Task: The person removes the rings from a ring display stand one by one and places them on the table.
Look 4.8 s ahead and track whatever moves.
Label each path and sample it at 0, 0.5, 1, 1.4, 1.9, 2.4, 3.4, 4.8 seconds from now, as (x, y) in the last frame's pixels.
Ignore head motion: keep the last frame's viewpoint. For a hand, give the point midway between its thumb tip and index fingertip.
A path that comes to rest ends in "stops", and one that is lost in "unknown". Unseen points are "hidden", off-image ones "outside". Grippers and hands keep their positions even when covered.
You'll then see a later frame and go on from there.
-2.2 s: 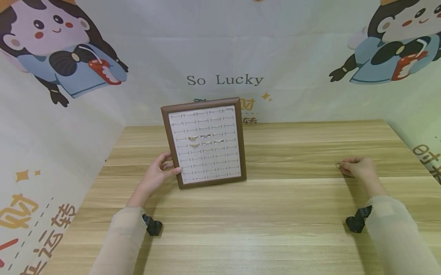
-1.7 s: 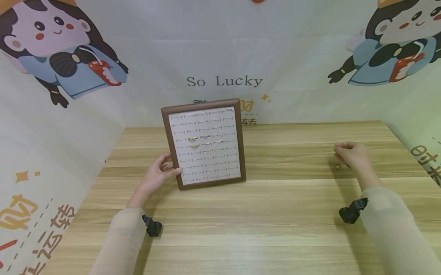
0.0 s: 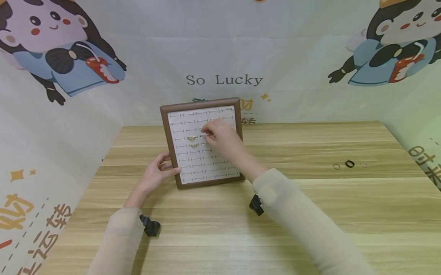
silver ring: (204, 136) (204, 136) (203, 136) (203, 136) (203, 136) (202, 137) (216, 131) (305, 139)
right hand: (201, 134) (201, 137) (200, 137) (200, 137) (200, 138) (201, 140) (215, 132) (294, 139)

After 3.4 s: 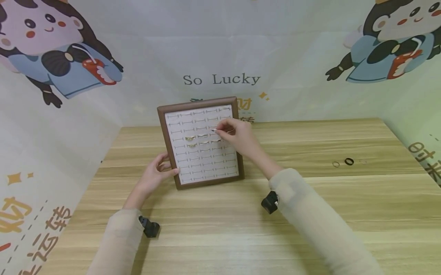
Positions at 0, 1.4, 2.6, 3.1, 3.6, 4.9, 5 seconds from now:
silver ring: (214, 131) (304, 137) hidden hidden (326, 164) stops
right hand: (213, 131) (293, 137) unknown

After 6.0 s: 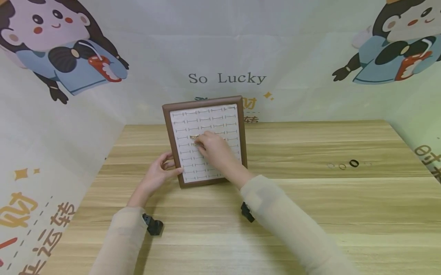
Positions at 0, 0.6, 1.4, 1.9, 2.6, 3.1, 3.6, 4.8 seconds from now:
ornate gold ring: (196, 144) (196, 144) (196, 144) (202, 147) (235, 127) (276, 119) (309, 137) (317, 162)
right hand: (193, 144) (193, 145) (195, 147) (200, 145) (232, 126) (268, 119) (296, 132) (308, 159)

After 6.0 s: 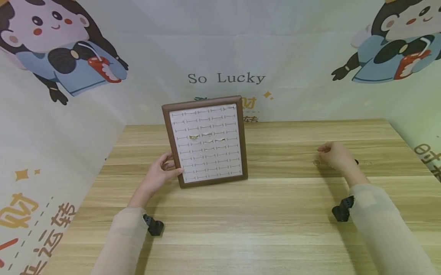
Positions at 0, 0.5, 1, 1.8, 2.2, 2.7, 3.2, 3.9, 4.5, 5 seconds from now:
wide ornate gold ring: (194, 137) (194, 137) (194, 137) (194, 137) (193, 137) (193, 137) (192, 138) (192, 137) (202, 137) (211, 134)
right hand: (306, 151) (281, 127) (237, 118) (195, 137) (191, 138) (190, 139) (190, 139) (191, 139) (201, 138) (210, 136)

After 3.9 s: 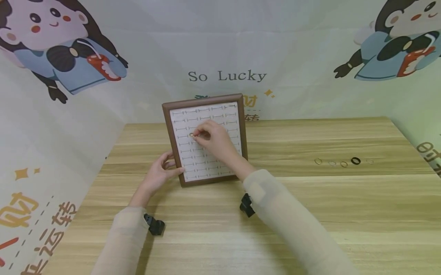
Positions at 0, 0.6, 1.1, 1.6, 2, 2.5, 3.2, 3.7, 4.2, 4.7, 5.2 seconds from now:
wide ornate gold ring: (192, 135) (203, 135) (211, 132) (219, 131) (228, 126) (238, 124) (253, 122) (270, 125) (289, 131) (305, 144) (307, 158)
right hand: (192, 137) (201, 137) (210, 134) (218, 132) (225, 129) (236, 126) (249, 124) (263, 125) (282, 129) (295, 142) (297, 155)

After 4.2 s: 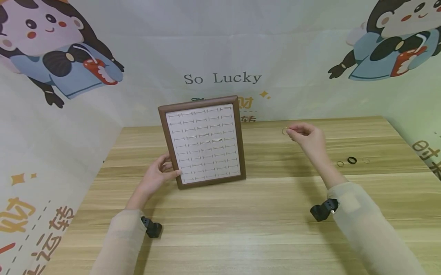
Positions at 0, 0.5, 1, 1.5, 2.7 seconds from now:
wide ornate gold ring: (285, 131) (302, 144) (304, 158) (303, 160) hidden
right hand: (278, 130) (292, 143) (294, 156) (294, 158) unknown

